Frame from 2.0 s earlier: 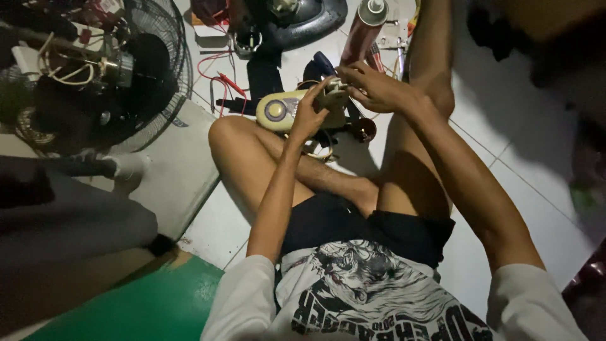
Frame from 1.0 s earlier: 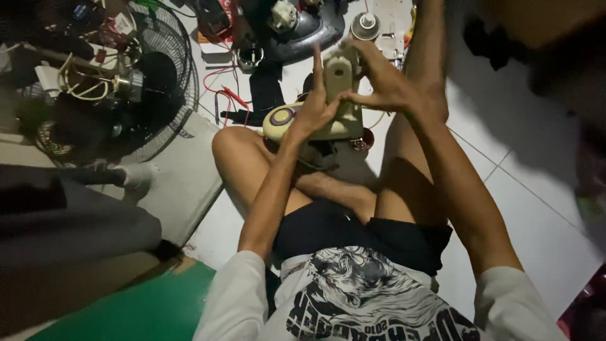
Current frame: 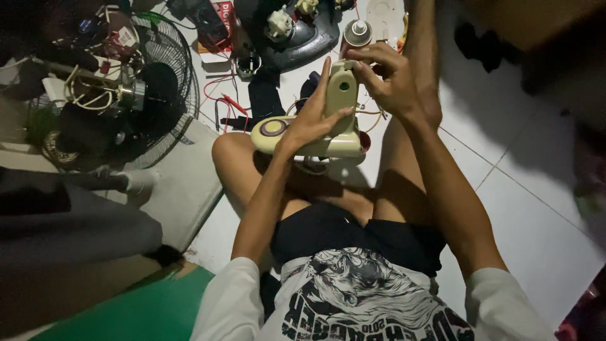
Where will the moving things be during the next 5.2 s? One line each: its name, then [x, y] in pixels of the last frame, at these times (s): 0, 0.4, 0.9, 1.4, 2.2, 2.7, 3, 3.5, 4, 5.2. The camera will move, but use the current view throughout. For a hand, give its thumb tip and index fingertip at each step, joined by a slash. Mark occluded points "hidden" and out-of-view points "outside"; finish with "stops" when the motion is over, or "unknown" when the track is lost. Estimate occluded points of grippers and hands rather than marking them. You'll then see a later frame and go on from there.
cream plastic fan base with purple dial: [327, 134] [326, 135] [293, 105] [297, 114] [303, 119] stops
small white plastic pivot joint: [344, 64] [347, 70] [342, 100] [366, 101] hidden hidden hidden [352, 134] [347, 129] [347, 135]
left hand: [353, 110]/[328, 57] [355, 110]/[323, 54] [336, 115]/[333, 92] [340, 125]/[337, 99] [332, 122]/[326, 96] [326, 129]/[323, 122] [324, 130]/[329, 121] [350, 143]/[347, 130] [343, 132]/[342, 124] [345, 130]/[346, 123]
right hand: [356, 64]/[349, 52] [354, 69]/[345, 59] [358, 112]/[347, 95] [381, 111]/[379, 92] [340, 185]/[339, 170] [332, 174]/[335, 173] [351, 146]/[350, 139] [366, 114]/[370, 114] [361, 134]/[361, 130] [355, 139]/[355, 135]

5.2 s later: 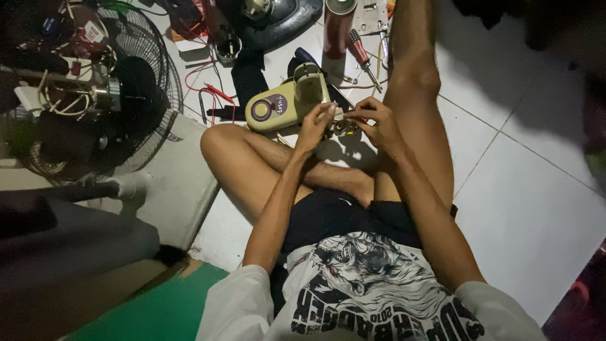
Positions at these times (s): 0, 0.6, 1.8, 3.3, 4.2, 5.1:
small white plastic pivot joint: [338, 116] [337, 121] [334, 113] [349, 120] [357, 113] [342, 123]
left hand: [336, 111]/[337, 103] [345, 137]/[342, 100] [340, 125]/[336, 103] [324, 113]/[303, 88] [327, 114]/[328, 107] [339, 122]/[334, 113]
right hand: [347, 119]/[347, 115] [350, 128]/[346, 124] [350, 115]/[350, 112] [349, 122]/[346, 113] [352, 126]/[357, 107] [345, 126]/[346, 115]

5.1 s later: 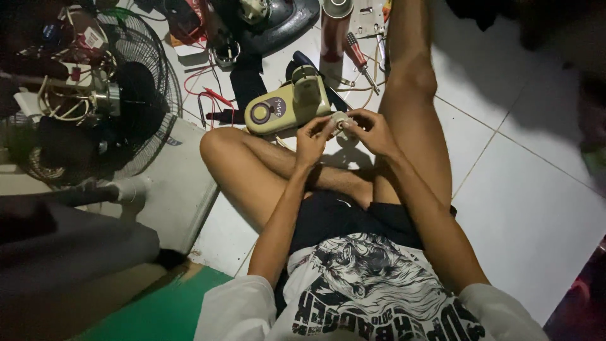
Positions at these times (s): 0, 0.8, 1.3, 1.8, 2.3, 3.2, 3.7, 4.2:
cream plastic fan base with purple dial: [289, 104] [291, 106] [297, 110] [299, 112] [299, 114] [319, 132] [318, 134] [321, 124]
small white plastic pivot joint: [340, 124] [386, 90] [380, 125] [373, 131] [364, 125] [347, 67] [347, 71] [336, 50]
left hand: [336, 124]/[332, 115] [335, 115]/[324, 88] [355, 116]/[350, 106] [356, 104]/[359, 108] [365, 109]/[362, 107] [362, 105]/[339, 61] [359, 108]/[337, 61] [353, 82]/[318, 44]
right hand: [343, 127]/[344, 116] [387, 100]/[391, 82] [381, 127]/[379, 114] [382, 129]/[376, 118] [391, 129]/[375, 113] [363, 80]/[354, 66] [360, 82]/[352, 71] [344, 128]/[349, 77]

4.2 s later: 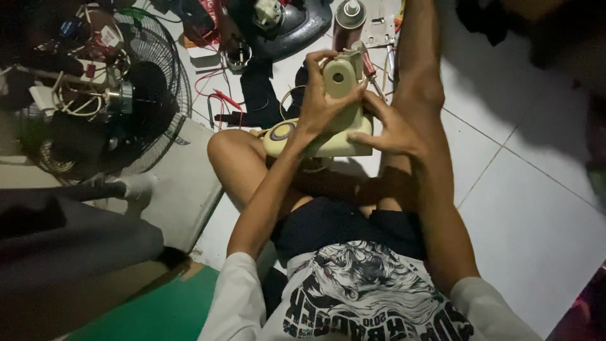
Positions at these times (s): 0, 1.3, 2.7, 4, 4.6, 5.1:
cream plastic fan base with purple dial: [331, 131] [341, 143] [339, 150] [339, 154] [339, 158] [330, 138]
small white plastic pivot joint: [352, 59] [341, 60] [339, 72] [331, 80] [333, 84] [305, 67]
left hand: [367, 91]/[334, 52] [337, 48]/[350, 48] [321, 55]/[346, 71] [307, 87]/[339, 80] [308, 95]/[338, 81] [283, 92]/[305, 83]
right hand: [355, 136]/[362, 85] [350, 117]/[345, 98] [349, 128]/[339, 106] [343, 133]/[335, 117] [345, 138]/[338, 121] [356, 95]/[356, 83]

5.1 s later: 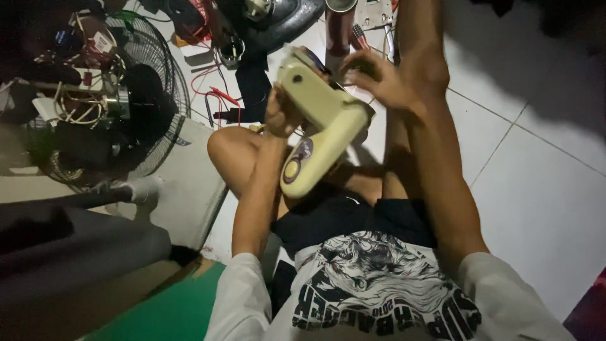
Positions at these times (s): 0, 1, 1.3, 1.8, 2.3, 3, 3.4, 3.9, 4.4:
cream plastic fan base with purple dial: [328, 127] [303, 123] [298, 112] [308, 108] [300, 102] stops
small white plastic pivot joint: [294, 55] [263, 68] [252, 65] [278, 63] stops
small metal bolt: hidden hidden hidden hidden hidden [340, 110] [333, 111] [333, 108] [326, 104]
left hand: [275, 84]/[297, 72] [250, 85]/[267, 75] [254, 82]/[254, 71] [289, 71]/[266, 57] [292, 88]/[259, 75] [336, 111]/[333, 103] [329, 112]/[326, 106] [325, 108]/[323, 101] [325, 106]/[322, 100]
right hand: [347, 80]/[348, 67] [355, 110]/[356, 109] [370, 115]/[363, 112] [360, 116]/[363, 106] [350, 107]/[352, 89] [341, 108]/[342, 102] [335, 112]/[336, 101] [333, 112]/[336, 105] [326, 103]/[332, 104]

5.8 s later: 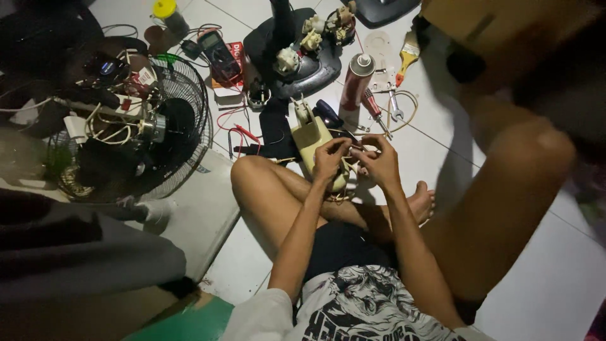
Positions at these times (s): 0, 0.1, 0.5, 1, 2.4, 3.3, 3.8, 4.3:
cream plastic fan base with purple dial: [314, 144] [314, 144] [314, 144] [314, 144] [326, 153] [338, 156] [336, 166] [312, 162]
small white plastic pivot joint: [302, 111] [302, 111] [302, 111] [302, 111] [305, 113] [301, 110] [302, 117] [273, 124]
small metal bolt: [354, 145] [356, 143] [357, 143] [353, 144] [367, 150] hidden hidden hidden
left hand: [351, 143]/[349, 139] [351, 142]/[349, 138] [354, 144]/[352, 140] [351, 142]/[347, 140] [323, 113]/[295, 104] [315, 117]/[310, 112] [288, 134]/[306, 114] [254, 139]/[278, 116]
right hand: [352, 150]/[360, 140] [353, 146]/[359, 144] [353, 149]/[358, 143] [357, 149]/[355, 140] [357, 149]/[359, 148] [363, 143]/[364, 143] [365, 142]/[366, 142] [370, 142]/[374, 140]

